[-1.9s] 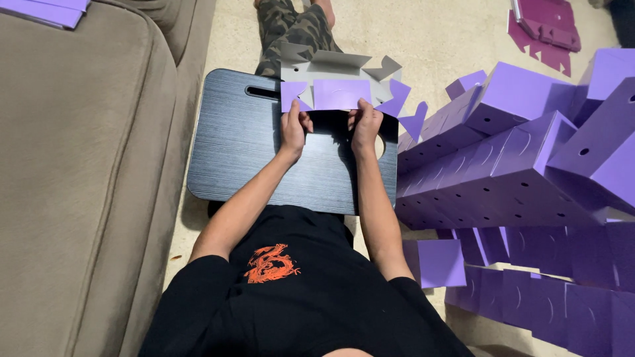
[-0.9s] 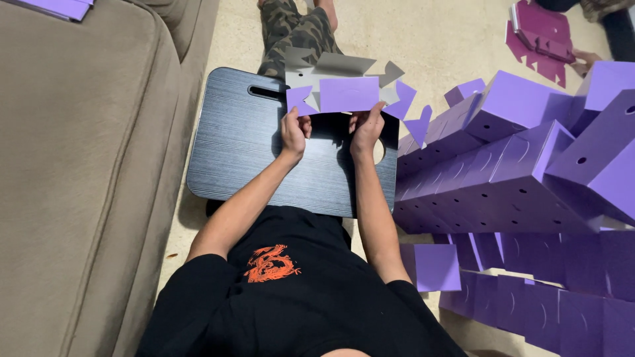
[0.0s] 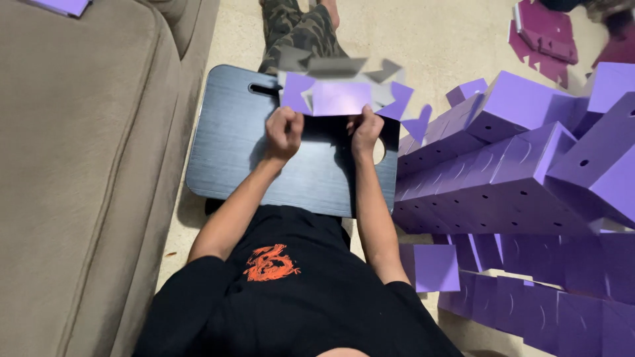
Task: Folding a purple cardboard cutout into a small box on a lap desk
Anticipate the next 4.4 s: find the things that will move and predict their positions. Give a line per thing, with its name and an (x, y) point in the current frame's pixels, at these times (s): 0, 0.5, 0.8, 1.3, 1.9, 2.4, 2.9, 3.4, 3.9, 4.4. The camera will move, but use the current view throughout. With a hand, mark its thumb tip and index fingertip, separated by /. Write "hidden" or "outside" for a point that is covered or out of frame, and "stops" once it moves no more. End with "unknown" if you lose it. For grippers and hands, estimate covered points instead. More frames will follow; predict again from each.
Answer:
purple cardboard box cutout: (342, 92) (321, 138) (321, 140) (330, 105) (303, 90) (299, 91) (303, 92) (299, 94) (303, 96) (296, 93)
left hand: (302, 115)/(298, 128) (319, 116)/(300, 107) (318, 129)/(315, 116) (317, 97)/(312, 80) (327, 100)/(300, 75) (322, 101)/(293, 77) (319, 101)/(289, 76) (315, 99)/(288, 74) (320, 104)/(294, 78) (301, 97)/(283, 76)
right hand: (366, 105)/(351, 119) (340, 121)/(341, 136) (336, 126)/(339, 141) (364, 107)/(344, 121) (376, 109)/(363, 105) (381, 114)/(386, 96) (355, 128)/(370, 99) (388, 129)/(381, 100) (378, 122)/(371, 100) (349, 132)/(357, 99)

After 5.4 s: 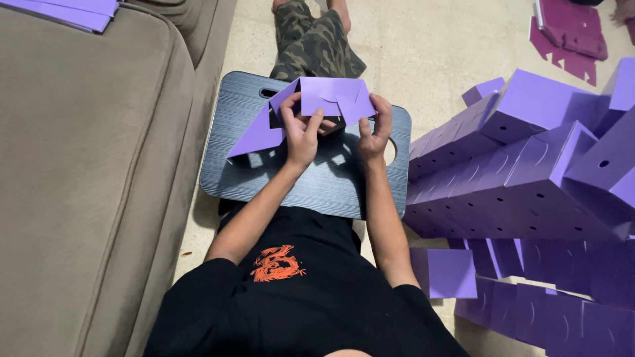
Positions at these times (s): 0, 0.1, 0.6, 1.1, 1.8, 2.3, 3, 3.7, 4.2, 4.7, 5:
purple cardboard box cutout: (310, 104) (310, 105) (312, 106) (315, 107) (318, 112) (318, 114) (315, 114) (295, 110) (294, 101) (290, 96) (293, 96)
left hand: (318, 111)/(300, 95) (317, 111)/(299, 96) (325, 115)/(311, 101) (330, 117)/(321, 107) (336, 121)/(327, 115) (340, 117)/(330, 111) (346, 117)/(335, 102) (338, 152)/(336, 113) (334, 136)/(332, 129) (341, 117)/(341, 114) (335, 111)/(341, 109)
right hand: (364, 119)/(375, 94) (365, 117)/(375, 94) (358, 118)/(375, 94) (356, 123)/(377, 95) (359, 128)/(381, 90) (362, 133)/(383, 87) (375, 119)/(384, 85) (382, 107)/(375, 83) (360, 112)/(367, 94) (338, 120)/(346, 110) (356, 108)/(369, 103)

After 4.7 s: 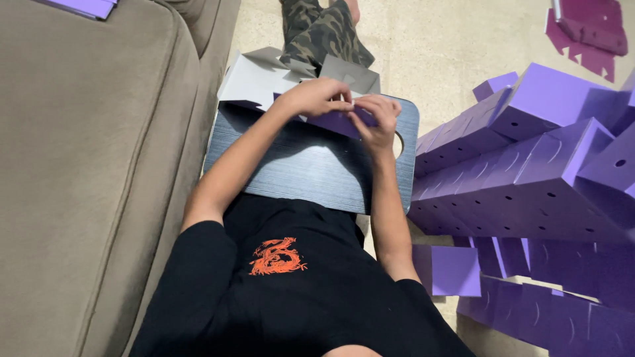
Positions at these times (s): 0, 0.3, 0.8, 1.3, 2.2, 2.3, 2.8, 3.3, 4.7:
purple cardboard box cutout: (298, 87) (300, 87) (302, 80) (300, 81) (307, 104) (306, 104) (311, 102) (364, 63) (343, 106)
left hand: (349, 110)/(348, 107) (343, 104)/(349, 102) (345, 109)/(353, 99) (342, 108)/(349, 99) (324, 149)/(333, 148) (323, 154)/(334, 148) (345, 182)/(336, 186) (362, 153)/(361, 161) (298, 112)/(304, 126)
right hand: (346, 113)/(355, 103) (364, 101)/(378, 96) (355, 108)/(361, 101) (349, 115)/(345, 103) (356, 111)/(366, 89) (356, 111)/(366, 87) (294, 113)/(297, 110) (358, 82)/(351, 74) (388, 139)/(378, 143)

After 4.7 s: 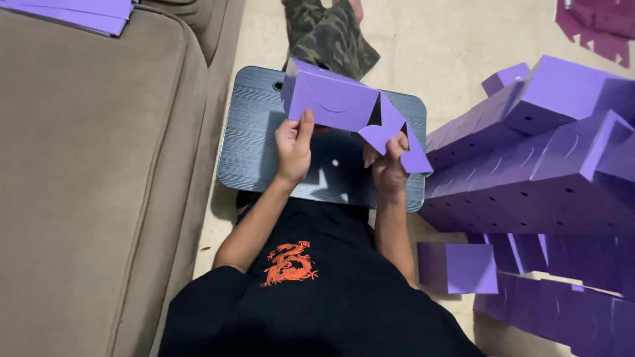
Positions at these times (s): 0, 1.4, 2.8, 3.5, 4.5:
purple cardboard box cutout: (347, 109) (380, 113) (325, 92) (346, 85) (363, 90)
left hand: (303, 118)/(309, 131) (339, 158)/(302, 105) (324, 140)/(321, 135) (324, 140)/(322, 136) (329, 121)/(329, 117)
right hand: (393, 140)/(383, 144) (400, 109)/(393, 100) (346, 142)/(342, 126) (354, 120)/(351, 101) (380, 137)/(380, 128)

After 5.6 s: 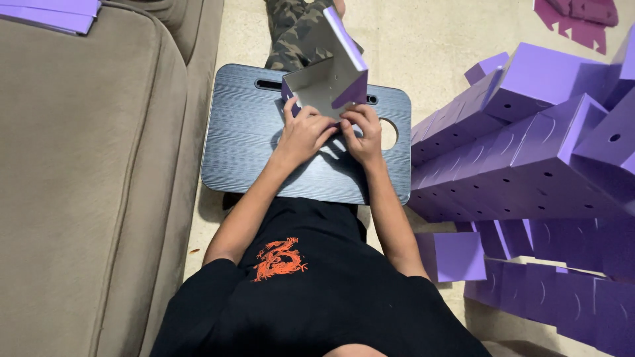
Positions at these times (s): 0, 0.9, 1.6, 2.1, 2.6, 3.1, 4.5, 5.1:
purple cardboard box cutout: (327, 77) (325, 120) (336, 118) (343, 120) (343, 120) (343, 119) (342, 121) (343, 125)
left hand: (338, 128)/(334, 123) (296, 101)/(291, 90) (306, 111)/(297, 91) (304, 111)/(301, 97) (306, 116)/(302, 97) (309, 119)/(303, 99) (306, 119)/(304, 104) (298, 111)/(303, 109)
right hand: (343, 119)/(342, 114) (350, 128)/(367, 124) (376, 110)/(372, 119) (388, 106)/(382, 111) (389, 106)/(383, 110) (388, 107)/(385, 109) (389, 109)/(384, 111) (387, 115)/(399, 93)

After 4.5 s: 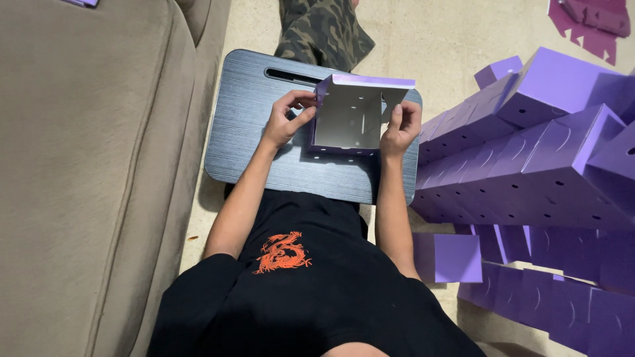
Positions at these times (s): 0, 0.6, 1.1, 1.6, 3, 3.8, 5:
purple cardboard box cutout: (353, 115) (354, 119) (354, 119) (353, 119) (341, 117) (341, 117) (330, 113)
left hand: (318, 110)/(316, 94) (310, 101)/(315, 100) (311, 100)/(314, 105) (309, 110)/(319, 86) (303, 133)/(314, 87) (290, 130)/(307, 82) (307, 139)/(307, 113)
right hand: (402, 105)/(396, 107) (400, 111)/(414, 90) (402, 117)/(410, 89) (413, 120)/(391, 102) (401, 138)/(392, 87) (405, 137)/(396, 87) (347, 151)/(353, 110)

